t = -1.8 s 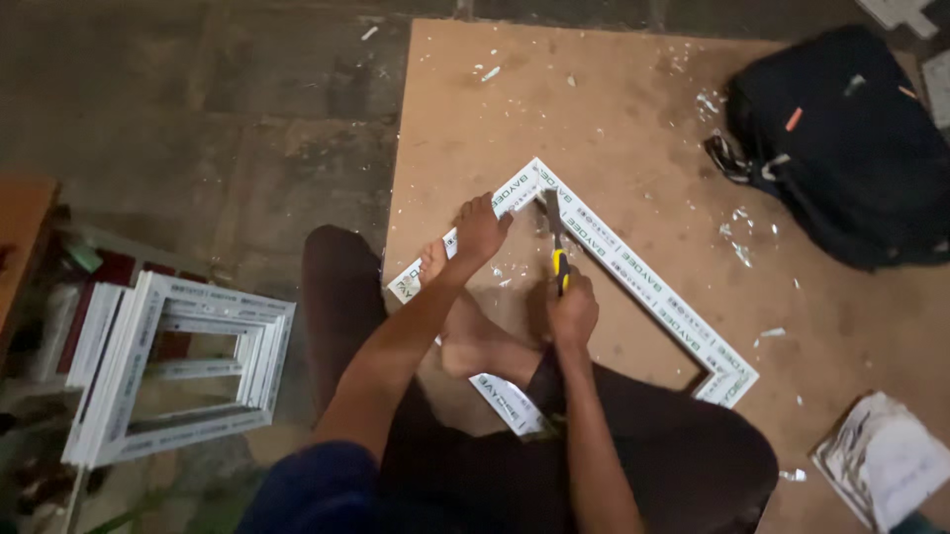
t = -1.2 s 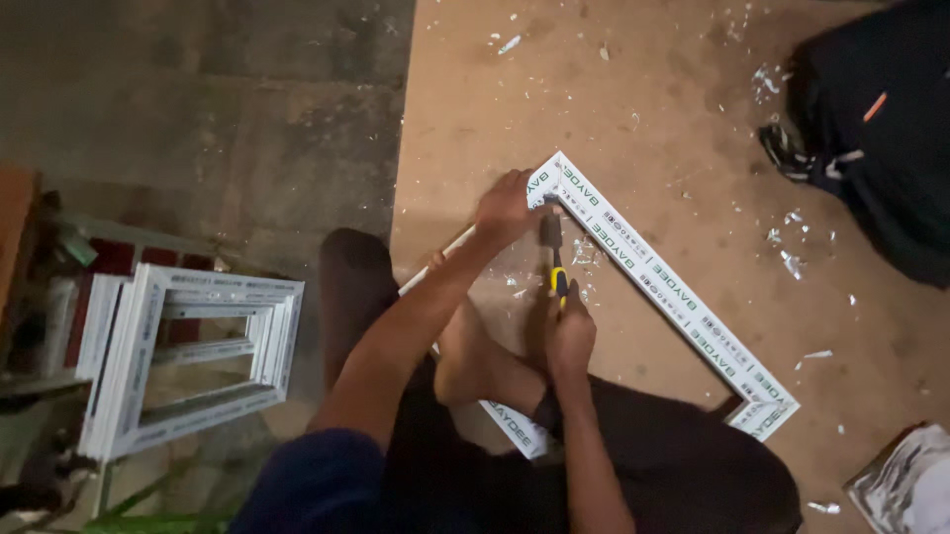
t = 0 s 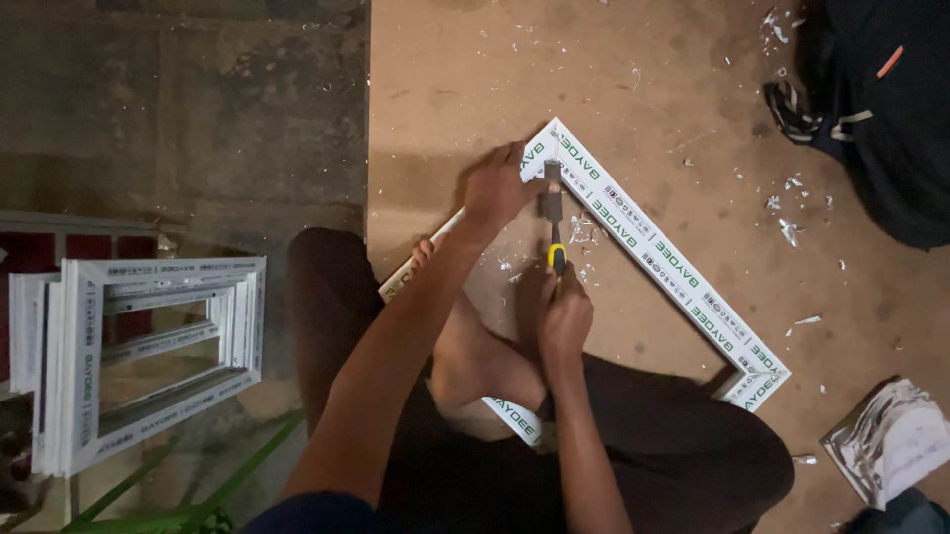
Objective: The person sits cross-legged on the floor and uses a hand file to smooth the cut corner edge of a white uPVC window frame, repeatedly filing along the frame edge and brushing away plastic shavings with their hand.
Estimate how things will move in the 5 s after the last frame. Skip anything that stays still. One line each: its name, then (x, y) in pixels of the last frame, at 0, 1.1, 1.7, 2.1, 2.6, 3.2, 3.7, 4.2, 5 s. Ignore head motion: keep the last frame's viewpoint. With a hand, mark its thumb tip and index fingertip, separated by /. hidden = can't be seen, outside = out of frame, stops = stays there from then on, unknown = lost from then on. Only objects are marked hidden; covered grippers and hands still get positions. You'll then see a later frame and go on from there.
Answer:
yellow and black handled file: (555, 245) (557, 234) (551, 219) (586, 288) (576, 277) (593, 275) (652, 215) (665, 120) (650, 124)
left hand: (553, 188)/(525, 145) (558, 169)/(520, 153) (543, 139)/(520, 151) (549, 148)/(525, 129) (533, 135)/(532, 129) (541, 187)/(551, 176) (552, 212)/(552, 168) (549, 219)/(545, 188) (545, 212)/(540, 181)
right hand: (554, 272)/(563, 263) (553, 261)/(567, 253) (548, 239)/(557, 223) (583, 322)/(598, 301) (577, 311)/(585, 296) (618, 333)/(630, 291) (576, 195)/(572, 189) (584, 131)/(580, 136) (582, 140)/(579, 141)

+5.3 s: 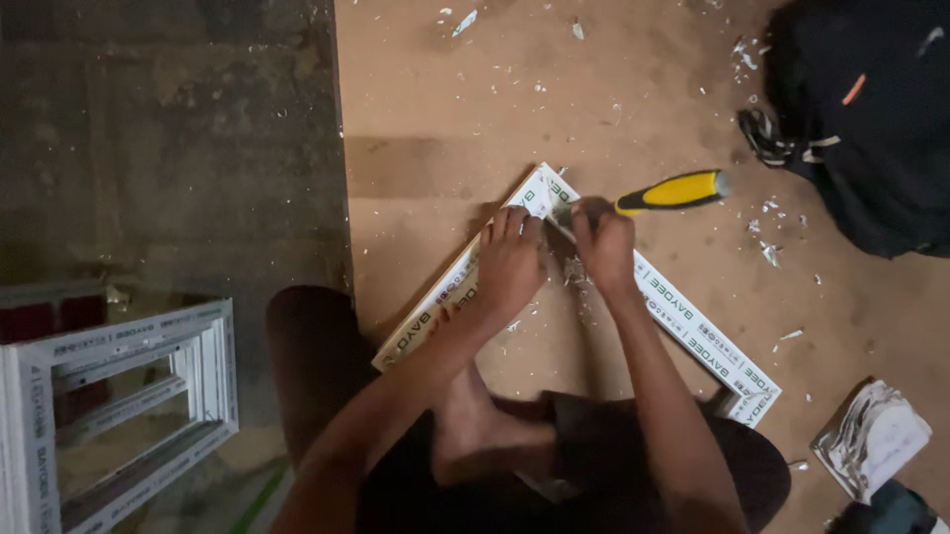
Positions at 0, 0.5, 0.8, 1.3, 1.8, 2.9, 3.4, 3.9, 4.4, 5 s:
yellow and black handled file: (638, 200) (656, 407) (654, 383) (662, 387) (654, 378) (652, 372) (663, 268) (626, 143) (623, 134) (655, 277)
left hand: (537, 258)/(534, 223) (529, 216)/(532, 215) (546, 214)/(542, 209) (551, 207)/(552, 201) (549, 193)/(551, 185) (533, 86)/(536, 64) (516, 198)/(510, 193) (518, 200)/(513, 188) (519, 199)/(512, 189) (523, 201)/(513, 173)
right hand: (580, 213)/(579, 211) (588, 394)/(584, 386) (588, 377)/(584, 369) (593, 377)/(589, 368) (586, 373)/(580, 366) (585, 369)/(580, 362) (588, 264)/(582, 263) (557, 158)/(554, 157) (556, 153)/(554, 149) (583, 279)/(586, 269)

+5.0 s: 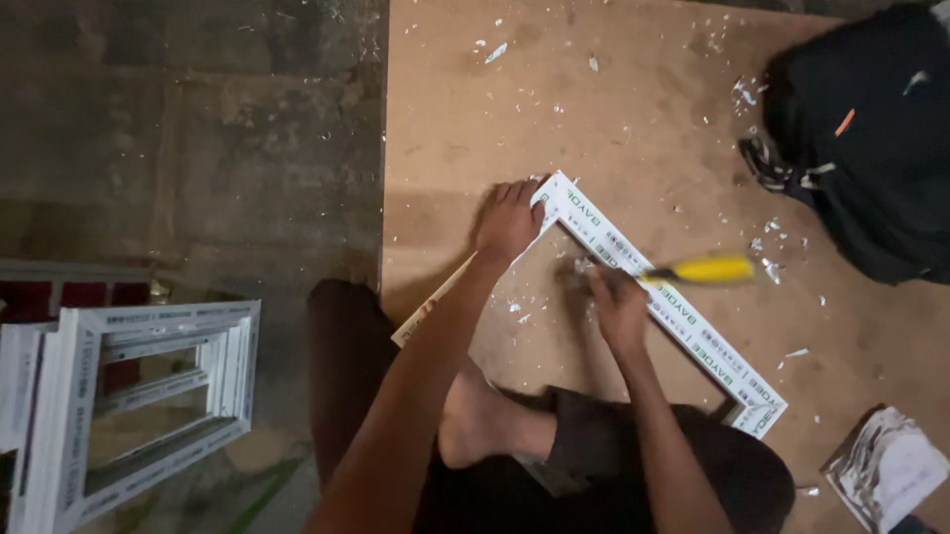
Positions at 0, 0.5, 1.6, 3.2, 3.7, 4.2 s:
yellow and black handled file: (662, 273) (666, 321) (644, 312) (607, 305) (593, 327) (578, 335)
left hand: (543, 202)/(535, 177) (557, 214)/(550, 183) (566, 200)/(547, 185) (529, 191)/(527, 137) unknown
right hand: (595, 273)/(598, 266) (608, 324)/(604, 320) (590, 320)/(588, 314) (557, 311)/(552, 306) (551, 325)/(549, 317) (533, 330)/(519, 325)

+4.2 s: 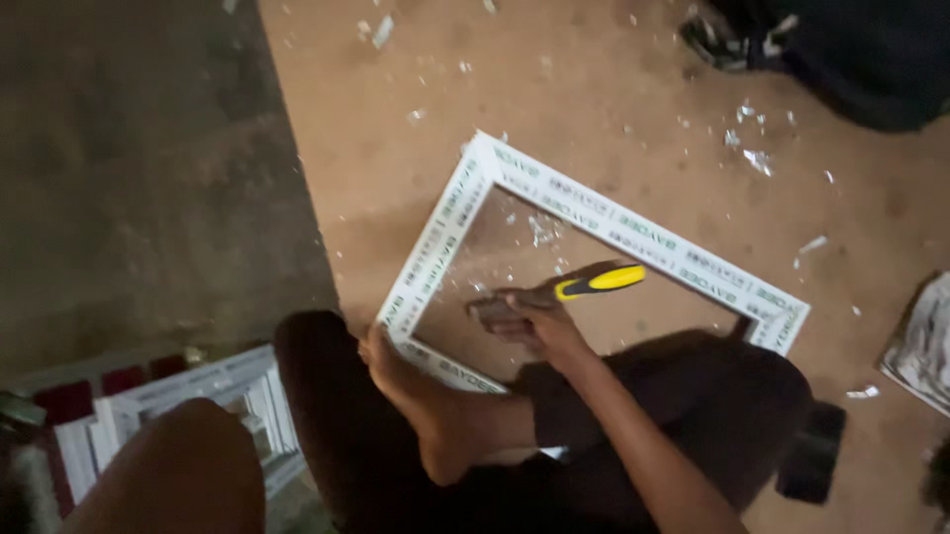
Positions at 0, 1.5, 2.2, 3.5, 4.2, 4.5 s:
yellow and black handled file: (564, 291) (537, 253) (528, 254) (530, 253) (531, 251) (524, 238)
right hand: (514, 299)/(502, 297) (547, 287)/(551, 251) (536, 283)/(541, 254) (536, 285)/(541, 255) (538, 283)/(543, 252) (533, 273)/(538, 242)

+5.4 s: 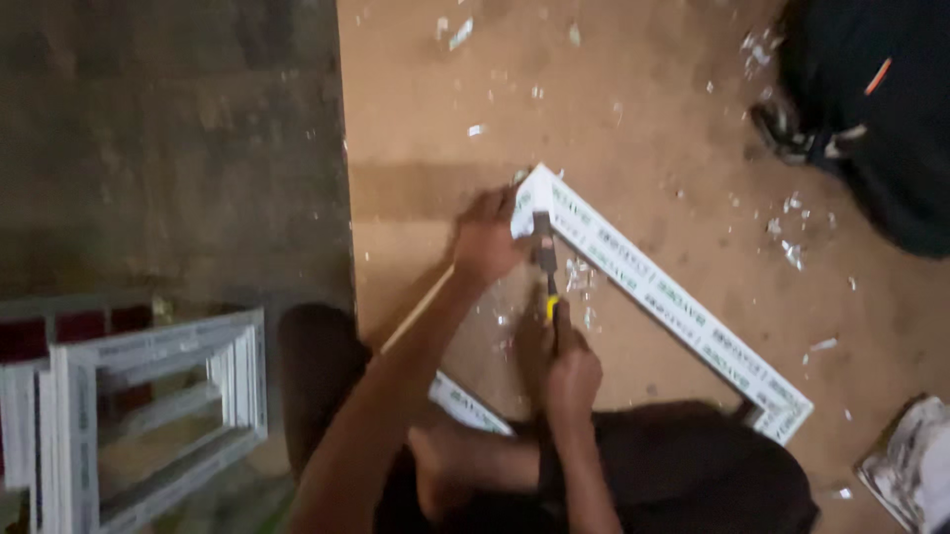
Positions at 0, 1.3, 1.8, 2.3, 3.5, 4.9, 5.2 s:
yellow and black handled file: (552, 294) (544, 266) (545, 265) (556, 284) (570, 266) (604, 390) (595, 370)
white uPVC window frame: (650, 282) (654, 281) (658, 283) (656, 284) (652, 281) (659, 291) (669, 298)
left hand: (548, 239)/(521, 183) (542, 238)/(519, 184) (541, 239)/(518, 187) (546, 234)/(520, 180) (540, 234)/(516, 182) (538, 161)/(534, 164) (555, 218)/(544, 165)
right hand: (552, 324)/(562, 296) (545, 307)/(555, 281) (545, 297)/(554, 268) (555, 318)/(568, 292) (573, 296)/(584, 266) (599, 423)/(610, 394) (593, 402)/(603, 374)

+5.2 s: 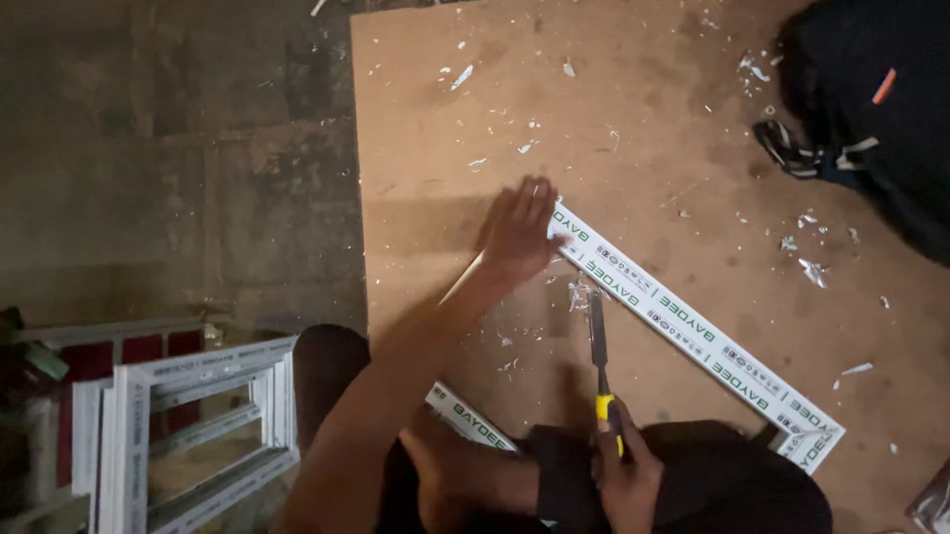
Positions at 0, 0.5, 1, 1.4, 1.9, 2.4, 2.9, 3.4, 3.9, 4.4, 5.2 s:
yellow and black handled file: (604, 392) (590, 310) (580, 317) (574, 321) (586, 315) (584, 308) (582, 304) (578, 292) (573, 297) (626, 365) (557, 278)
white uPVC window frame: (677, 317) (658, 303) (649, 299) (652, 301) (651, 299) (651, 299) (652, 300) (653, 299) (655, 302) (672, 314) (669, 310)
left hand: (559, 241)/(546, 191) (535, 293)/(534, 284) (543, 293)/(537, 284) (546, 295)/(539, 282) (543, 292)/(534, 287) (544, 293)/(535, 288) (543, 293)/(535, 287) (547, 293)/(536, 287) (544, 287)/(536, 280) (552, 199)/(538, 164) (522, 230)/(510, 223)
right hand: (601, 424)/(613, 396) (599, 340)/(609, 314) (589, 351)/(597, 328) (580, 351)/(589, 327) (591, 350)/(601, 325) (588, 341)/(595, 317) (588, 341)/(595, 315) (583, 332)/(591, 306) (577, 326)/(586, 302) (623, 395)/(628, 377) (556, 306)/(571, 284)

